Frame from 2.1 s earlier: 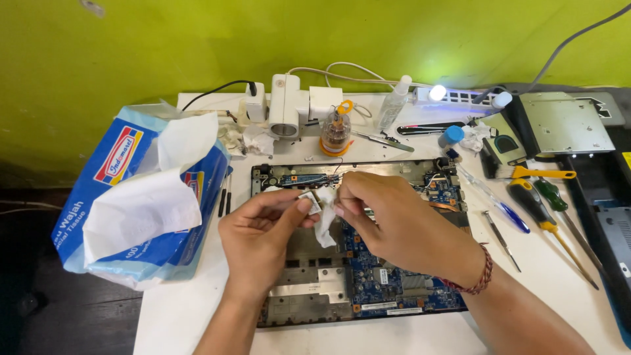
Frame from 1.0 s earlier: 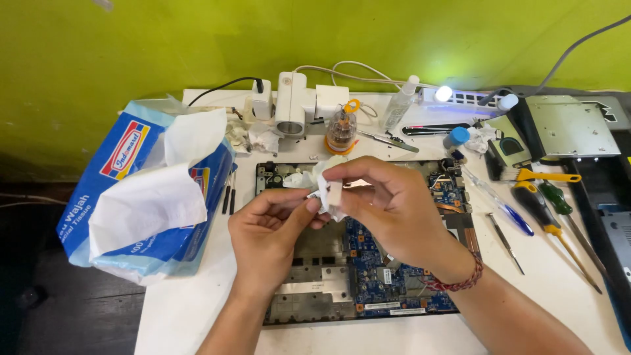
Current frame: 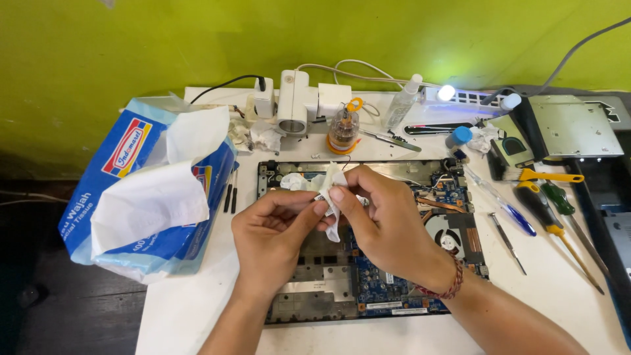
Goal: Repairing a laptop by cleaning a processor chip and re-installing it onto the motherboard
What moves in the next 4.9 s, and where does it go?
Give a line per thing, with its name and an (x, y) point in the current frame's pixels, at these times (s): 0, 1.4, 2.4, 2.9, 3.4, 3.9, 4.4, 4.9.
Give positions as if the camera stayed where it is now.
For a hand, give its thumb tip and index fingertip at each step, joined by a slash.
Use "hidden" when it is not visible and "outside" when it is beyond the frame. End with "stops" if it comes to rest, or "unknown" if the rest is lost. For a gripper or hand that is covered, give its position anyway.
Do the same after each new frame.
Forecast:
small chip card with white label: (321, 201) (327, 210) (320, 204) (315, 198) (328, 227) (329, 222) (344, 225) (368, 240)
crumpled white cleaning tissue: (331, 192) (335, 192) (329, 202) (327, 174) (238, 147) (242, 143) (259, 176) (259, 176)
left hand: (327, 208)/(318, 195) (321, 212)/(314, 201) (317, 206)/(308, 195) (308, 197)/(302, 189) (324, 226)/(314, 218) (326, 221)/(318, 213) (341, 228)/(336, 212) (364, 248)/(363, 229)
right hand: (336, 190)/(337, 203) (359, 177)/(345, 195) (334, 194)/(331, 216) (344, 151)/(334, 165) (251, 137)/(216, 118) (255, 118)/(228, 102) (353, 180)/(339, 161) (365, 263)/(368, 225)

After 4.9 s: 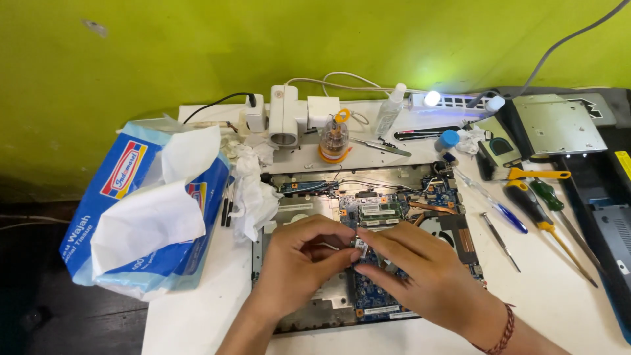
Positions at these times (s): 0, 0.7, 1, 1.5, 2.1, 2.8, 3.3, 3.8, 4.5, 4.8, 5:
small chip card with white label: (361, 247) (386, 232) (384, 235) (374, 252) (382, 243) (365, 248) (374, 252) (377, 279) (380, 294) (378, 297) (378, 299)
left hand: (358, 255)/(355, 237) (286, 201)/(281, 205) (271, 191)/(259, 177) (270, 188)/(252, 165) (332, 237)/(328, 218) (363, 250)/(362, 239) (373, 274)/(369, 238) (370, 285)/(377, 263) (376, 299)/(373, 295) stops
right hand: (359, 269)/(359, 232) (383, 243)/(386, 219) (380, 243)/(385, 221) (372, 260)/(372, 240) (378, 250)/(383, 230) (366, 279)/(378, 231) (374, 266)/(385, 243) (404, 242)/(405, 236) (383, 289)/(390, 290) (382, 289)/(386, 294) (383, 289)/(386, 295)

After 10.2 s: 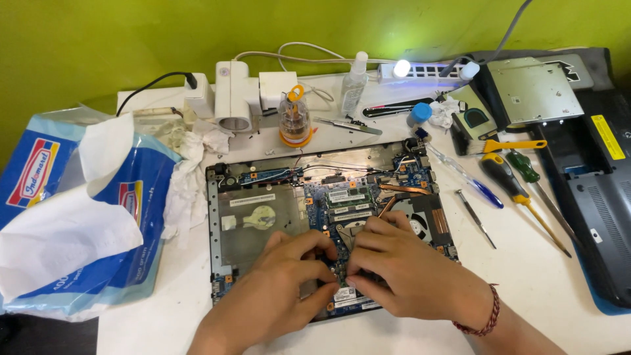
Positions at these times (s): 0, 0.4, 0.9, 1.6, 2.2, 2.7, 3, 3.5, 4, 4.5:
thin metal precision screwdriver: (475, 217) (475, 217) (475, 217) (475, 217) (475, 217) (475, 217) (475, 217) (462, 229) (421, 190) (326, 238)
left hand: (339, 290)/(331, 293) (339, 292)/(330, 298) (337, 292)/(333, 299) (329, 264)/(328, 256) (343, 279)/(337, 221) (317, 241)/(325, 237) (326, 246)/(334, 242) (258, 216)/(267, 202) (262, 217)/(269, 213) (267, 220)/(278, 216)
right hand: (345, 281)/(358, 279) (350, 284)/(358, 286) (352, 290)/(354, 282) (346, 290)/(353, 289) (376, 231)/(372, 236) (468, 172)/(461, 164) (457, 178)/(466, 171) (458, 194)/(472, 205) (426, 187)/(426, 184) (340, 250)/(343, 243)

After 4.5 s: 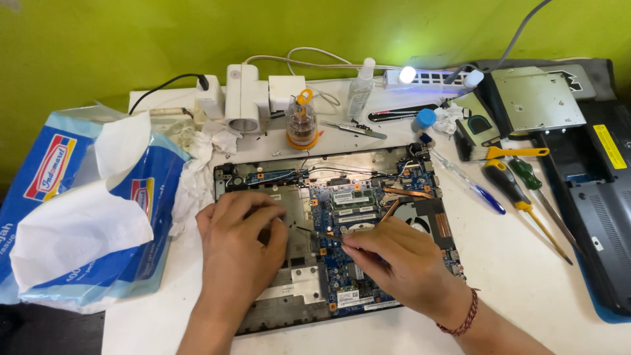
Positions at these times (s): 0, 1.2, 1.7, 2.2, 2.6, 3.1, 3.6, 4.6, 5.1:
thin metal precision screwdriver: (333, 237) (340, 230) (341, 230) (350, 246) (351, 248) (386, 244) (404, 262) (390, 266) (389, 268)
left hand: (274, 219)/(285, 215) (302, 223)/(305, 219) (304, 223)/(306, 220) (309, 233)/(310, 233) (313, 234)/(313, 238) (324, 267)/(325, 221) (346, 291)/(340, 204) (347, 290)/(343, 209) (347, 291)/(345, 210)
right hand: (345, 249)/(348, 243) (365, 239)/(367, 232) (364, 240)/(366, 233) (358, 258)/(357, 247) (358, 262)/(358, 249) (392, 250)/(381, 242) (393, 268)/(380, 265) (374, 271)/(371, 266) (374, 272)/(372, 269)

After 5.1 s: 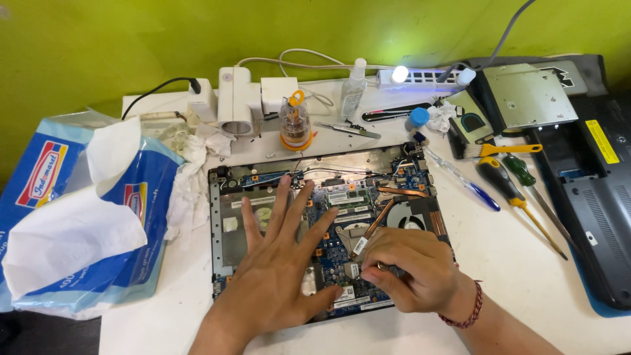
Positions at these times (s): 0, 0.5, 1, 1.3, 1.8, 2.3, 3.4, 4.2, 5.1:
thin metal precision screwdriver: (380, 267) (379, 273) (376, 270) (373, 265) (353, 268) (350, 280) (349, 278) (347, 279) (356, 265)
right hand: (367, 272)/(366, 269) (365, 278)/(369, 273) (357, 281)/(365, 271) (352, 275)/(358, 268) (359, 270)/(344, 256) (356, 285)/(347, 277) (349, 281)/(346, 271) (352, 281)/(347, 275) (357, 265)/(360, 253)

